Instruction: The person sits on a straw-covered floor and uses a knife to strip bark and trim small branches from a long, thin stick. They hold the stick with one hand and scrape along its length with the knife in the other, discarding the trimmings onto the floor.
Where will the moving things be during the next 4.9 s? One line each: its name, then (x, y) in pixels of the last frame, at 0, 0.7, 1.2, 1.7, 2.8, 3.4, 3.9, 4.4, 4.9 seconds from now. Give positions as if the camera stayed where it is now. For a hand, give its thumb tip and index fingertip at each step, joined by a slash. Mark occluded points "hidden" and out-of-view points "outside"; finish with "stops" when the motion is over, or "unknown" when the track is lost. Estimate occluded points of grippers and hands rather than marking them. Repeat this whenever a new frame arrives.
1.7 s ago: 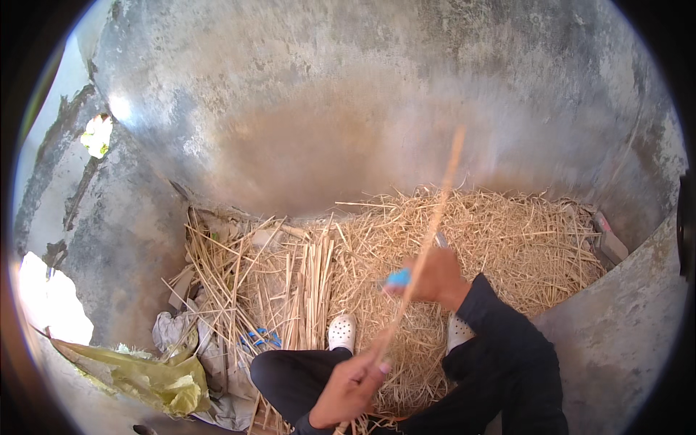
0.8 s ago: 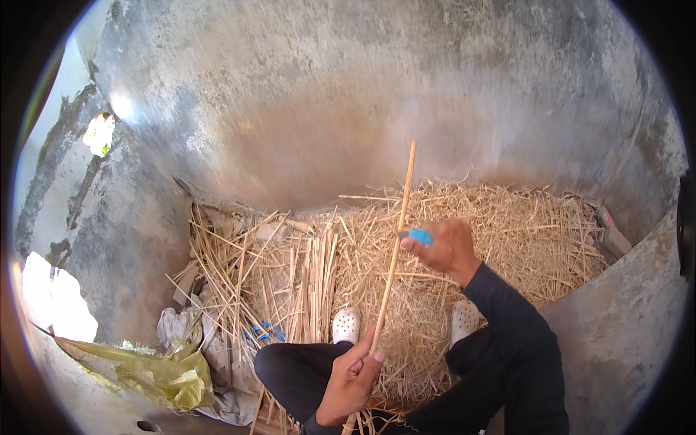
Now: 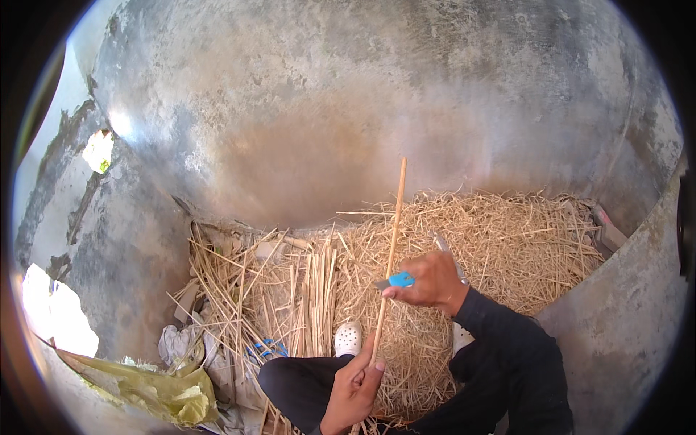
long thin bamboo stick: (384, 300) (375, 300) (384, 297) (384, 306) (371, 302) (369, 301) (384, 310) stops
blue utility knife: (409, 279) (405, 300) (412, 271) (413, 251) (417, 272) (398, 282) (420, 239) (404, 272) (459, 212)
left hand: (384, 364)/(374, 337) (379, 357)/(372, 329) (381, 356)/(373, 330) (384, 364)/(375, 336) (367, 356)/(369, 331) (367, 348)/(377, 326) (373, 360)/(381, 338) (374, 364)/(379, 341) (370, 372)/(371, 348)
right hand: (388, 273)/(420, 268) (385, 310)/(415, 290) (383, 290)/(419, 280) (390, 266)/(420, 262) (393, 283)/(416, 273) (378, 287)/(409, 274) (391, 258)/(416, 258) (384, 277)/(414, 268) (433, 204)/(452, 219)

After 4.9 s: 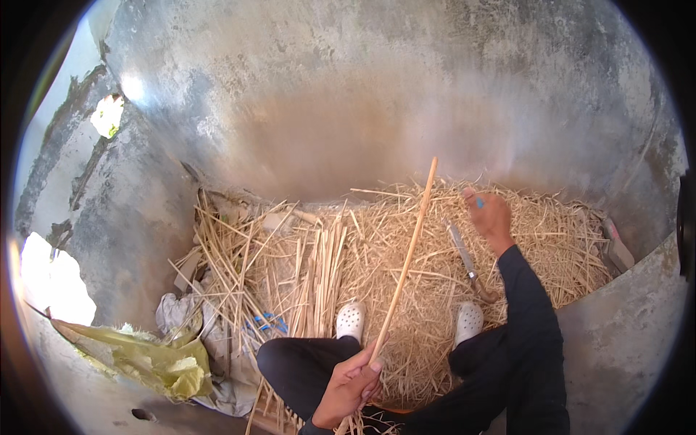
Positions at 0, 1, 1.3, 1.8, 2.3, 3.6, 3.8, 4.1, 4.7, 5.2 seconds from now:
long thin bamboo stick: (397, 296) (393, 291) (395, 294) (407, 301) (377, 299) (388, 295) (385, 294) (381, 294) (395, 299) (411, 348)
blue utility knife: (481, 203) (432, 237) (434, 233) (447, 222) (471, 212) (420, 265) (412, 282) (415, 265) (423, 266) (497, 197)
left hand: (380, 362)/(381, 336) (385, 358)/(381, 328) (388, 358)/(383, 329) (393, 367)/(392, 338) (367, 368)/(363, 338) (378, 361)/(371, 332) (374, 356)/(370, 327) (373, 353)/(369, 323) (380, 371)/(375, 343) (386, 393)/(387, 368)
right hand: (456, 192)/(471, 210) (406, 258)/(431, 256) (405, 252)/(432, 249) (423, 232)/(453, 233) (452, 209)/(468, 226) (390, 288)/(423, 278) (384, 305)/(420, 286) (389, 283)/(424, 268) (405, 260)/(425, 248) (483, 202)/(500, 216)

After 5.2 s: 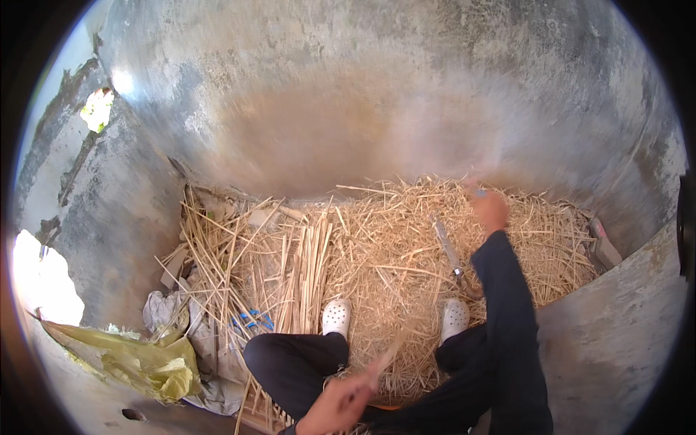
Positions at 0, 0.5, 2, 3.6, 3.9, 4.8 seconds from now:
long thin bamboo stick: (396, 344) (361, 253) (424, 216) (376, 260) (401, 275) (370, 259)
blue utility knife: (482, 195) (425, 218) (474, 193) (406, 241) (439, 209) (396, 267)
left hand: (371, 389)/(372, 364) (360, 302)/(356, 275) (358, 312)/(348, 292) (361, 339)/(360, 340) (370, 369)/(372, 370) (360, 336)/(372, 342)
right hand: (467, 199)/(484, 213) (407, 216)/(408, 234) (455, 175)/(450, 187) (384, 252)/(417, 244) (419, 212)/(444, 214) (370, 286)/(404, 275)

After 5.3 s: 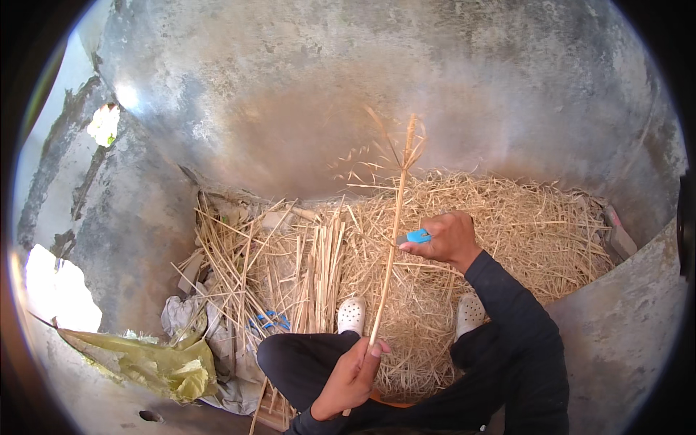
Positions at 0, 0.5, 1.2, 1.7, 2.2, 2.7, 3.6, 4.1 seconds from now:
long thin bamboo stick: (389, 264) (411, 276) (372, 246) (385, 259) (411, 278) (375, 251) (391, 265) (412, 282)
blue utility knife: (424, 236) (454, 199) (392, 294) (412, 250) (448, 202) (396, 281) (421, 236) (451, 197)
left hand: (379, 348)/(387, 352) (388, 358)/(396, 365) (365, 327)/(374, 329) (375, 339)/(378, 341) (387, 372)/(387, 369) (366, 329)/(378, 345) (382, 351)/(385, 365) (395, 373)/(394, 384)
right hand: (399, 252)/(435, 242) (434, 194)/(458, 215) (374, 301)/(408, 284) (385, 268)/(418, 263) (427, 205)/(458, 215) (377, 290)/(409, 279) (397, 252)/(433, 241) (430, 197)/(457, 206)

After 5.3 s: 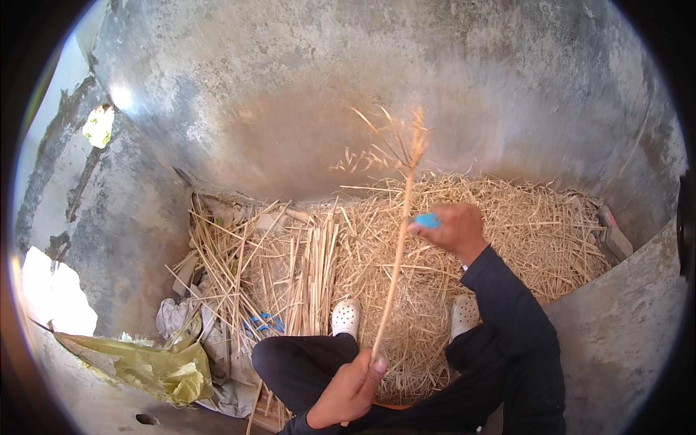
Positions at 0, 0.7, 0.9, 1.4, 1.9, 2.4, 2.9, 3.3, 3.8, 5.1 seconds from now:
long thin bamboo stick: (397, 266) (384, 245) (392, 247) (403, 275) (380, 245) (402, 263) (385, 244) (415, 271) (374, 231) (383, 246)
blue utility knife: (432, 222) (401, 280) (413, 264) (441, 214) (419, 247) (430, 213) (406, 263) (449, 199) (399, 283) (391, 283)
left hand: (385, 362)/(378, 369) (366, 319)/(374, 338) (367, 321)/(372, 342) (382, 359)/(382, 379) (370, 321)/(378, 342) (385, 338)/(383, 350) (377, 323)/(378, 336) (397, 361)/(396, 374) (365, 314)/(376, 325) (371, 334)/(367, 336)
right hand: (410, 229)/(444, 227) (380, 292)/(411, 278) (386, 279)/(417, 268) (419, 219)/(450, 222) (398, 248)/(424, 260) (396, 241)/(427, 236) (380, 284)/(419, 263) (428, 203)/(458, 210) (383, 286)/(413, 274) (378, 284)/(410, 273)

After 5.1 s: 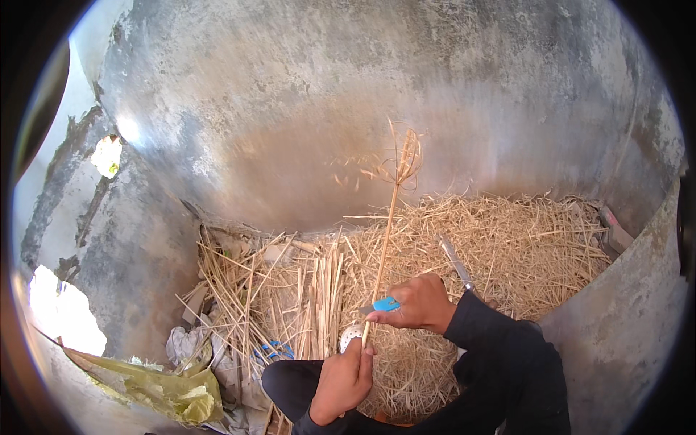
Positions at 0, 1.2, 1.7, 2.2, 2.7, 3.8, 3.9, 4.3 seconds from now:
long thin bamboo stick: (381, 270) (415, 272) (391, 262) (402, 280) (398, 280) (383, 262) (386, 265) (390, 275)
blue utility knife: (391, 304) (465, 215) (406, 300) (430, 245) (429, 248) (402, 298) (403, 299) (410, 281)
left hand: (373, 351)/(369, 354) (387, 363)/(389, 361) (383, 347)/(394, 341) (391, 365)/(396, 359) (385, 369)/(385, 363) (374, 350)/(373, 333) (373, 354)/(372, 336) (371, 367)/(369, 351)
right hand: (378, 305)/(410, 294) (442, 217)/(464, 230) (387, 308)/(421, 290) (403, 263)/(432, 262) (402, 264)/(437, 258) (383, 305)/(415, 292) (382, 305)/(416, 293) (389, 285)/(420, 279)

